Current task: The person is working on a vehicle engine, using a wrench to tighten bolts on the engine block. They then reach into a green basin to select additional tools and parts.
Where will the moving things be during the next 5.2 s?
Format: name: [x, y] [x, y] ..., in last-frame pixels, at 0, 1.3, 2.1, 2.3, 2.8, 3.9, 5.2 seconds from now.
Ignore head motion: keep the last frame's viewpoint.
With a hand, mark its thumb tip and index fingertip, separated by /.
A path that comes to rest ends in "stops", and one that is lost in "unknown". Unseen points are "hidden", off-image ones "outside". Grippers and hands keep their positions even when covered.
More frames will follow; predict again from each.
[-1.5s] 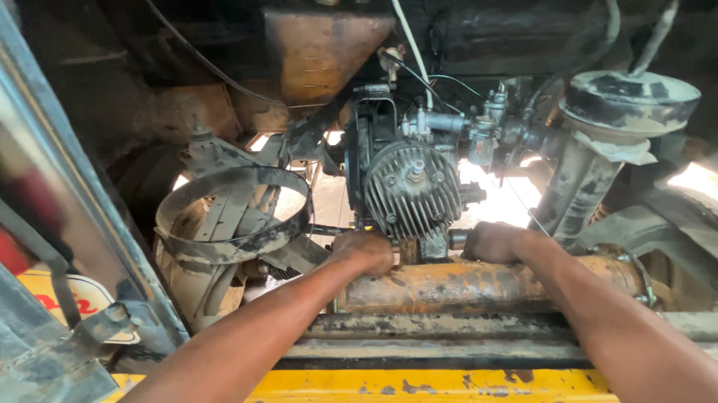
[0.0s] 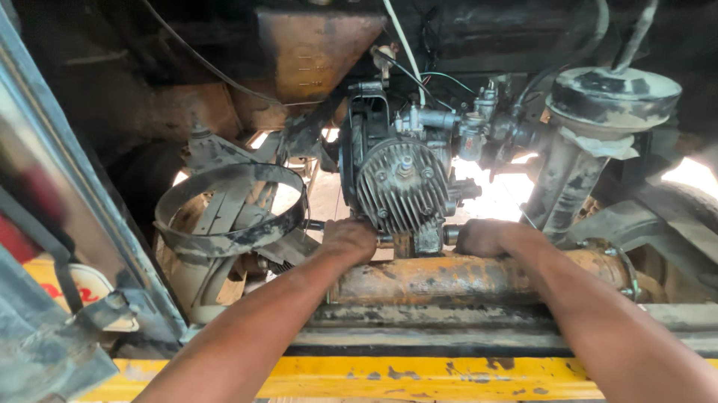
steel socket wrench: [383, 238] [383, 242] [384, 242] [384, 241] [385, 241] [365, 235] [362, 235]
left hand: [364, 241]/[365, 242] [369, 245]/[357, 250] [379, 257]/[373, 262] [380, 264]/[377, 265] [428, 266]/[424, 260] [359, 243]/[334, 249] [349, 252]/[327, 251]
right hand: [466, 249]/[459, 251] [465, 247]/[460, 248] [458, 248]/[458, 253] [459, 247]/[453, 249] [431, 244]/[435, 257] [446, 207]/[452, 207] [447, 239]/[454, 241]

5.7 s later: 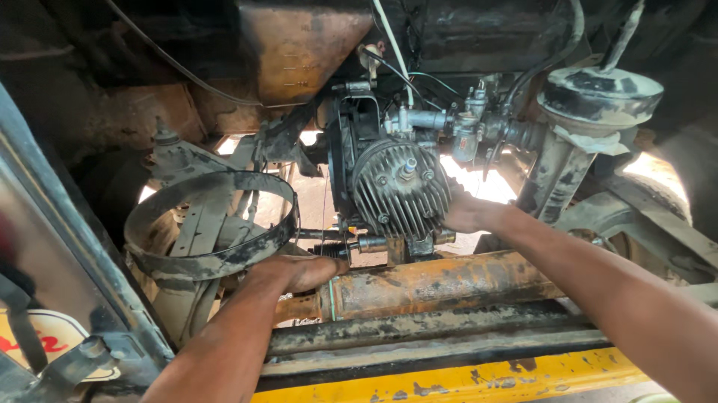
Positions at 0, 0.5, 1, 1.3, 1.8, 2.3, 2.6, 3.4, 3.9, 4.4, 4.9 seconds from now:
left hand: [350, 267]/[319, 261] [351, 267]/[317, 261] [353, 267]/[319, 263] [351, 267]/[317, 262] [352, 265]/[320, 260] [349, 263]/[324, 260] [347, 261]/[326, 258] [346, 260]/[321, 247] [350, 249]/[339, 239] [367, 242]/[369, 232] [333, 258]/[328, 257]
right hand: [429, 214]/[427, 198] [435, 237]/[452, 248] [426, 232]/[416, 212] [421, 241]/[422, 206] [419, 248]/[421, 222] [411, 247]/[405, 212] [405, 245]/[407, 212] [380, 246]/[376, 214] [379, 238]/[377, 211] [380, 230]/[379, 209] [433, 247]/[431, 234]

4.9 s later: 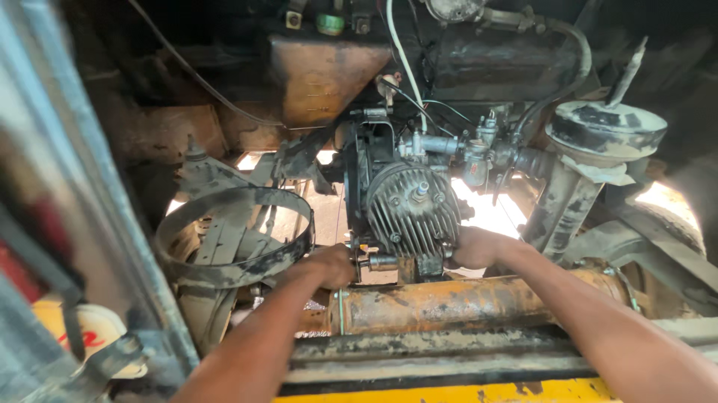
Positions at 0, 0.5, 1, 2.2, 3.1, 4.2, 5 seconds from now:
steel socket wrench: [366, 263] [358, 269] [354, 270] [331, 267] [335, 266] [345, 267] [323, 270]
silver open-end spanner: hidden [490, 277] [392, 236] hidden hidden [373, 261] hidden
left hand: [349, 270]/[344, 269] [321, 328]/[321, 304] [317, 323]/[321, 293] [312, 318]/[322, 303] [313, 327]/[324, 305] [316, 325]/[326, 300] [313, 327]/[318, 308]
right hand: [447, 264]/[445, 251] [526, 239]/[456, 248] [368, 261]/[386, 254] [345, 247]/[346, 241] [358, 253]/[359, 251] [375, 308]/[377, 286] [346, 257]/[346, 240]

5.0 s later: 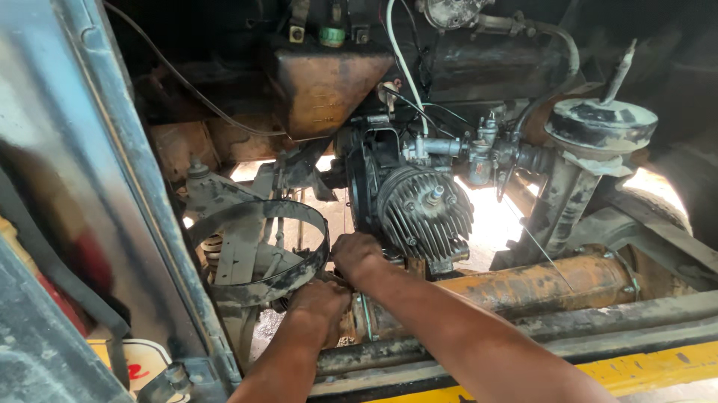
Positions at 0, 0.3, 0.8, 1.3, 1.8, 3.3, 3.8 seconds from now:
left hand: [330, 336]/[331, 317] [331, 334]/[335, 315] [334, 337]/[335, 309] [334, 338]/[336, 306] [330, 338]/[335, 302] [328, 334]/[332, 311] [327, 336]/[333, 313]
right hand: [351, 263]/[349, 247] [343, 260]/[346, 253] [350, 261]/[348, 259] [345, 258]/[345, 256] [352, 259]/[351, 257] [350, 267]/[351, 257] [360, 265]/[358, 260]

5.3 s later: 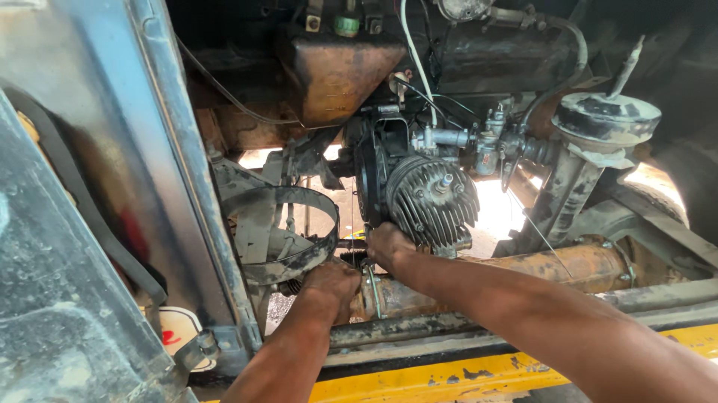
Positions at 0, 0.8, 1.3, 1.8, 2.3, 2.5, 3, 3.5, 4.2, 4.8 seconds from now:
right hand: [390, 258]/[390, 255] [394, 259]/[391, 257] [380, 259]/[376, 254] [365, 251]/[361, 248] [341, 260]/[347, 246] [357, 253]/[357, 246] [351, 253]/[354, 244] [364, 255]/[365, 237] [365, 250]/[367, 250] [374, 258]/[370, 252]

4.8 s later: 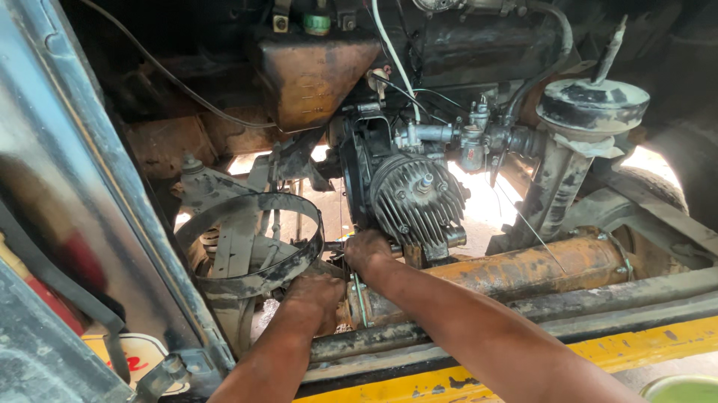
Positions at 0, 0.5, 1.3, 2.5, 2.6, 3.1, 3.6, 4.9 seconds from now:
left hand: [335, 325]/[331, 299] [330, 328]/[330, 303] [333, 324]/[332, 302] [331, 320]/[334, 300] [332, 321]/[331, 300] [321, 322]/[329, 303] stops
right hand: [366, 262]/[362, 256] [363, 260]/[361, 255] [365, 256]/[363, 249] [335, 245]/[335, 234] [337, 243]/[331, 233] [349, 250]/[348, 241] [351, 252]/[350, 241] [377, 269]/[371, 258]

